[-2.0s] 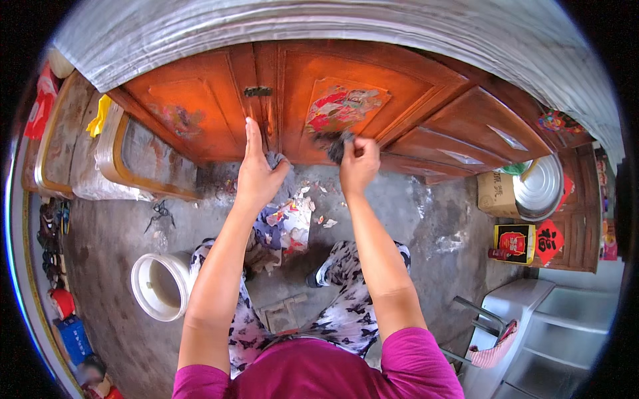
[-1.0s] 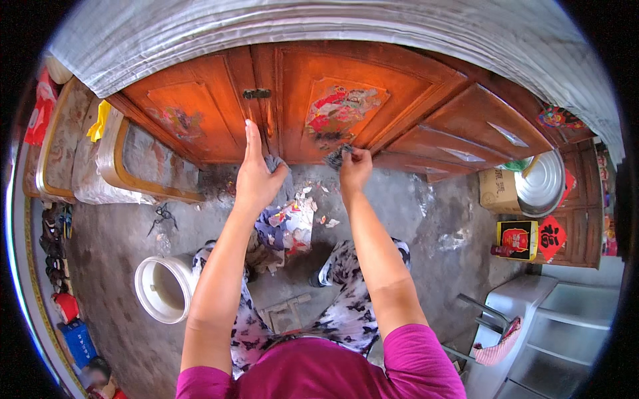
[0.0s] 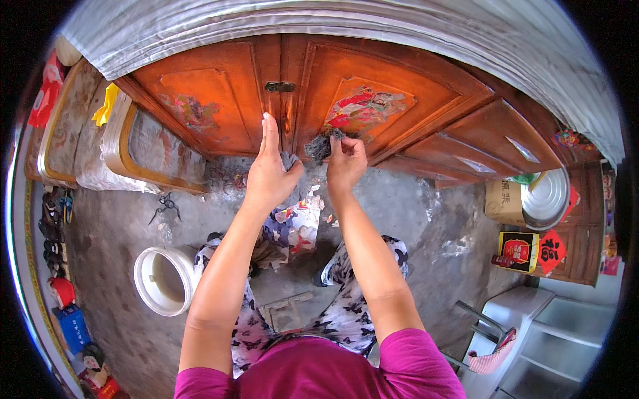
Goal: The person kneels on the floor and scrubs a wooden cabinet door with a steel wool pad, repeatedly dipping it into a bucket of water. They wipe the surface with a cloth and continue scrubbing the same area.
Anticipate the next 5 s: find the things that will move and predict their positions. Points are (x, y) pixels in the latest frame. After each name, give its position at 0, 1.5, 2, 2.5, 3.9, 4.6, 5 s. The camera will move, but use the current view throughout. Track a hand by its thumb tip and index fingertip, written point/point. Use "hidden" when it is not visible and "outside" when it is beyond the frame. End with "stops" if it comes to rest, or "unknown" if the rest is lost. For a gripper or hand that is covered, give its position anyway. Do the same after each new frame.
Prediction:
steel wool pad: (321, 147) (287, 143) (281, 141) (281, 147) (288, 137) (315, 127) (314, 102)
gray cloth: (291, 168) hidden (257, 163) (263, 183) (264, 163) (272, 165) (255, 170)
right hand: (332, 139)/(338, 144) (295, 135)/(302, 139) (289, 132)/(295, 137) (292, 136)/(298, 143) (302, 122)/(306, 131) (325, 118)/(338, 127) (326, 102)/(334, 103)

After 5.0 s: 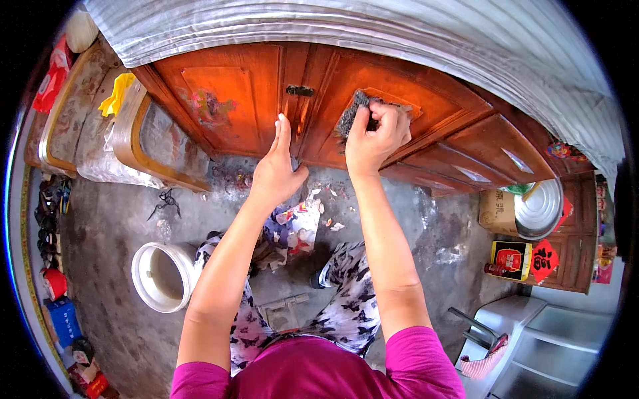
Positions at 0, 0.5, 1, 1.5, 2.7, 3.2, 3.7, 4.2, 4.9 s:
steel wool pad: (353, 113) (353, 161) (346, 150) (331, 151) (322, 160) (314, 157) (317, 190) (115, 264) (128, 279)
gray cloth: (295, 165) (278, 170) (283, 159) (295, 155) (294, 161) (284, 176) (305, 236) (239, 304) (160, 254)
left hand: (301, 169)/(280, 116) (283, 171)/(261, 121) (285, 162)/(267, 116) (297, 159)/(280, 116) (298, 161)/(281, 116) (292, 163)/(262, 134) (300, 204)/(294, 191) (104, 271)/(98, 259) (140, 282)/(135, 280)
right hand: (362, 113)/(370, 115) (361, 155)/(369, 155) (354, 146)/(357, 151) (337, 149)/(342, 152) (335, 150)/(337, 150) (325, 158)/(328, 146) (316, 195)/(295, 178) (205, 275)/(203, 255) (153, 228)/(158, 227)

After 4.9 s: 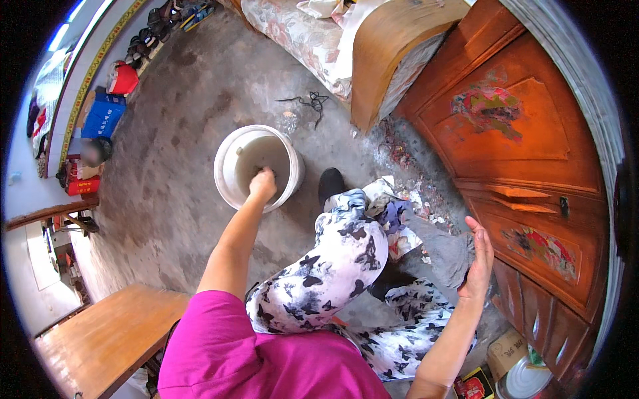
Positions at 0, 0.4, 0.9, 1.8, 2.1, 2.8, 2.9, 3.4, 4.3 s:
steel wool pad: (306, 201) (261, 174) (276, 177) (281, 176) (291, 175) (281, 170) (280, 171) (280, 167) (284, 227)
gray cloth: (445, 254) (438, 247) (430, 237) (430, 229) (430, 225) (428, 227) (429, 224) (436, 225) (470, 310)
left hand: (273, 183)/(267, 175) (264, 172)/(264, 169) (273, 182)/(273, 171) (281, 160)/(280, 167) (294, 183)/(290, 171) (287, 164)/(283, 163) (286, 156)/(279, 161) (287, 174)/(278, 165) (280, 225)/(280, 210)
right hand: (481, 231)/(469, 222) (470, 221)/(457, 214) (459, 215)/(450, 210) (457, 208)/(450, 203) (454, 204)/(447, 201) (452, 207)/(447, 203) (453, 205)/(447, 200) (458, 205)/(453, 201) (498, 291)/(493, 278)

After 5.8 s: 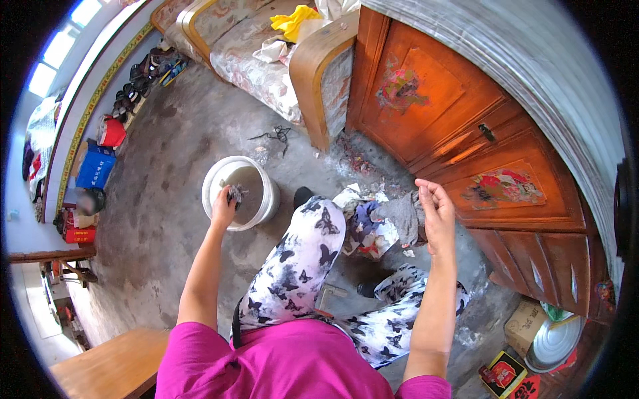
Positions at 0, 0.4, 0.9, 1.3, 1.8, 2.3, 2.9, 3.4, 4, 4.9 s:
steel wool pad: (235, 196) (268, 193) (456, 76) (454, 80) (440, 75) (422, 44) (415, 71) (422, 54) (412, 65) (415, 54)
gray cloth: (404, 219) (430, 229) (469, 237) (483, 226) (477, 220) (463, 210) (456, 212) (460, 213) (458, 211) (449, 207)
left hand: (236, 204)/(235, 194) (266, 199)/(260, 190) (446, 84)/(445, 63) (445, 86)/(446, 71) (432, 73)/(430, 58) (418, 57)/(414, 42) (414, 71)/(406, 62) (427, 57)/(417, 49) (409, 69)/(406, 57) (405, 59)/(402, 44)
right hand: (421, 188)/(416, 184) (445, 196)/(439, 191) (485, 210)/(479, 204) (496, 205)/(491, 199) (488, 197)/(484, 193) (472, 188)/(468, 184) (467, 189)/(464, 186) (471, 191)/(467, 188) (468, 189)/(465, 186) (459, 183)/(456, 180)

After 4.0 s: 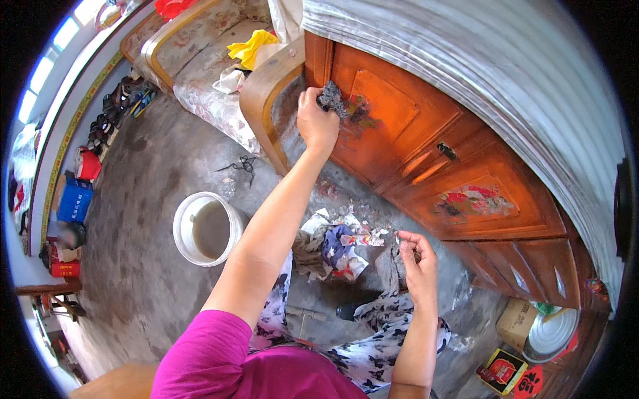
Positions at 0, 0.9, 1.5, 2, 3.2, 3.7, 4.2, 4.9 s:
steel wool pad: (332, 100) (328, 89) (314, 88) (315, 80) (400, 103) (425, 100) (497, 177) (520, 187)
gray cloth: (390, 268) (376, 268) (368, 272) (419, 273) (441, 287) (455, 289) (456, 290) (475, 298)
left hand: (328, 105)/(323, 92) (318, 98)/(312, 79) (302, 97)/(298, 76) (331, 79)/(310, 63) (409, 101)/(391, 80) (434, 97)/(417, 74) (488, 167)/(513, 152) (511, 177)/(534, 171)
right hand: (401, 244)/(400, 237) (386, 242)/(387, 235) (377, 247)/(379, 239) (463, 253)/(439, 237) (470, 264)/(458, 255) (482, 266)/(471, 258) (484, 267)/(473, 259) (501, 276)/(491, 267)

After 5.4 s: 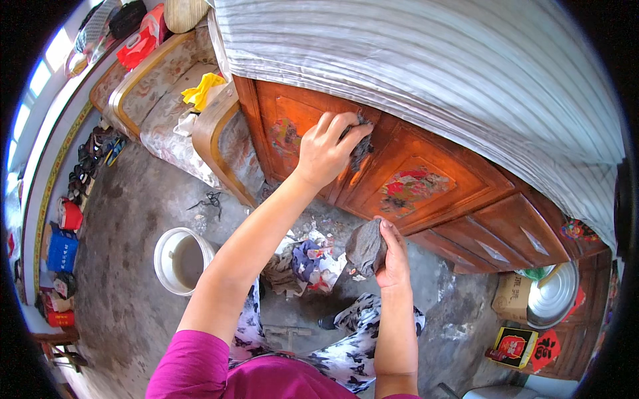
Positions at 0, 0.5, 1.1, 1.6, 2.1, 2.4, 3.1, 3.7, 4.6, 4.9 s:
steel wool pad: (359, 142) (390, 144) (389, 161) (293, 186) (265, 178) (278, 179) (260, 182) (272, 180) (264, 187) (277, 184)
gray cloth: (365, 246) (365, 244) (383, 243) (360, 203) (272, 110) (275, 123) (297, 166) (258, 116) (255, 170) (284, 110)
left hand: (345, 140)/(366, 128) (382, 145)/(395, 131) (376, 153)/(394, 142) (301, 182)/(298, 173) (268, 180)/(270, 164) (274, 182)/(282, 166) (257, 183)/(265, 172) (266, 184)/(276, 171) (256, 190)/(269, 172) (270, 187)/(282, 174)
right hand: (384, 222)/(377, 219) (381, 221)/(374, 217) (397, 227)/(392, 220) (373, 206)/(385, 200) (281, 116)/(267, 102) (284, 130)/(270, 121) (304, 163)/(306, 149) (276, 124)/(259, 113) (267, 179)/(253, 168) (298, 123)/(279, 113)

